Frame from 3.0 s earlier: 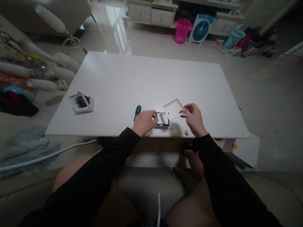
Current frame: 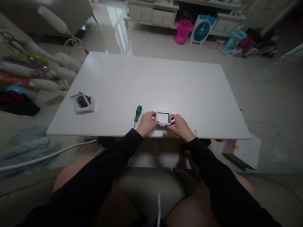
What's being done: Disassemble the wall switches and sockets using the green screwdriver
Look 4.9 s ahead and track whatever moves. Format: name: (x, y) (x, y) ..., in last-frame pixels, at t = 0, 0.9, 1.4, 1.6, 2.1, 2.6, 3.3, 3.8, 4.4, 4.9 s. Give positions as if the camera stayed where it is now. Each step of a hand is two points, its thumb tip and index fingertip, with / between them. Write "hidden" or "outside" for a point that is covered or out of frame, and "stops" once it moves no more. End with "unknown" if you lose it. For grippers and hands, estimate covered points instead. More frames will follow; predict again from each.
white switch cover frame: (164, 118) (163, 119) (163, 119) (162, 121) (162, 125) stops
white wall switch with box: (163, 120) (163, 120) (163, 120) (162, 123) (162, 127) stops
left hand: (157, 122)/(157, 116) (156, 125)/(158, 118) (158, 127)/(159, 113) (157, 131)/(158, 117) (157, 134)/(158, 121) stops
right hand: (169, 126)/(167, 119) (170, 125)/(168, 116) (166, 127)/(166, 112) (165, 131)/(165, 117) (166, 134)/(166, 123) (166, 135)/(165, 122) (166, 134)/(164, 120) stops

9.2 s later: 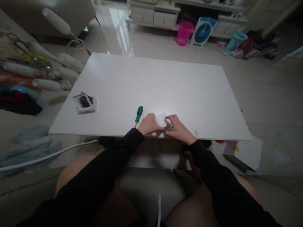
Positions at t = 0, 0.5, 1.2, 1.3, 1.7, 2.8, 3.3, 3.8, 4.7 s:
white switch cover frame: (162, 120) (164, 119) (166, 114) (166, 114) (168, 114) (213, 93) (225, 97) (221, 97) (222, 99)
white wall switch with box: (162, 121) (163, 121) (166, 116) (166, 116) (168, 115) (212, 95) (224, 99) (220, 99) (221, 100)
left hand: (164, 129)/(157, 121) (163, 117)/(158, 116) (164, 112)/(157, 112) (164, 111)/(157, 112) (161, 109)/(158, 112) (165, 113)/(164, 112) (166, 117)/(167, 115) (167, 118)/(168, 116) (148, 97)/(148, 95)
right hand: (166, 132)/(164, 120) (164, 125)/(165, 120) (164, 121)/(167, 113) (164, 121)/(167, 113) (165, 121)/(172, 110) (207, 97)/(223, 96) (221, 100)/(236, 96) (214, 98)/(226, 93) (95, 112)/(91, 108)

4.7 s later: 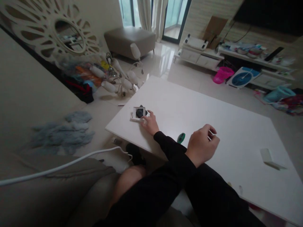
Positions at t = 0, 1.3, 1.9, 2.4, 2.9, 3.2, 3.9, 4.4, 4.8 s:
white socket cover frame: (139, 113) hidden (224, 156) (220, 155) (218, 156) (231, 159) (244, 162) (241, 163) (241, 163)
black socket module: (141, 112) hidden (214, 152) (205, 148) stops
white socket mounting box: (140, 117) hidden (212, 157) (205, 154) (202, 154) stops

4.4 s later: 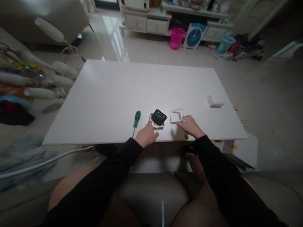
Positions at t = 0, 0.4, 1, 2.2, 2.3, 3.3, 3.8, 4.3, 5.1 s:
black socket module: (159, 117) (159, 117) (159, 117) (161, 113) (162, 114) (162, 116) (161, 119) (161, 118) (165, 119)
left hand: (157, 132)/(150, 121) (157, 132)/(150, 121) (157, 133)/(150, 121) (155, 112)/(155, 111) (156, 113)/(156, 110) (157, 113)/(157, 111) (155, 112)/(157, 111) (155, 112)/(156, 112) (163, 120)/(164, 121)
right hand: (177, 122)/(179, 122) (177, 125)/(178, 122) (164, 121)/(163, 119) (170, 115)/(174, 116) (170, 115)/(174, 115) (168, 120)/(169, 118) (165, 124)/(168, 121) (164, 124)/(169, 121) (162, 127)/(168, 106)

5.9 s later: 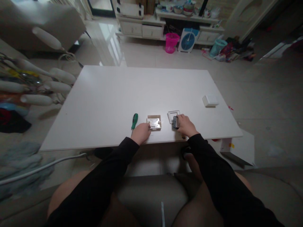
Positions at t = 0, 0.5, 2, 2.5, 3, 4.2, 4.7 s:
white socket mounting box: (154, 122) (153, 124) (156, 120) (158, 120) (157, 119) (164, 110) (165, 109)
left hand: (150, 131)/(150, 129) (149, 132)/(148, 131) (151, 127)/(152, 127) (152, 127)/(152, 122) (147, 119)/(153, 120) (161, 133)/(161, 134) (160, 132)/(161, 132)
right hand: (180, 127)/(176, 118) (178, 134)/(176, 124) (161, 124)/(163, 122) (162, 126)/(165, 121) (161, 126)/(164, 120) (166, 118)/(171, 115) (166, 117)/(172, 114)

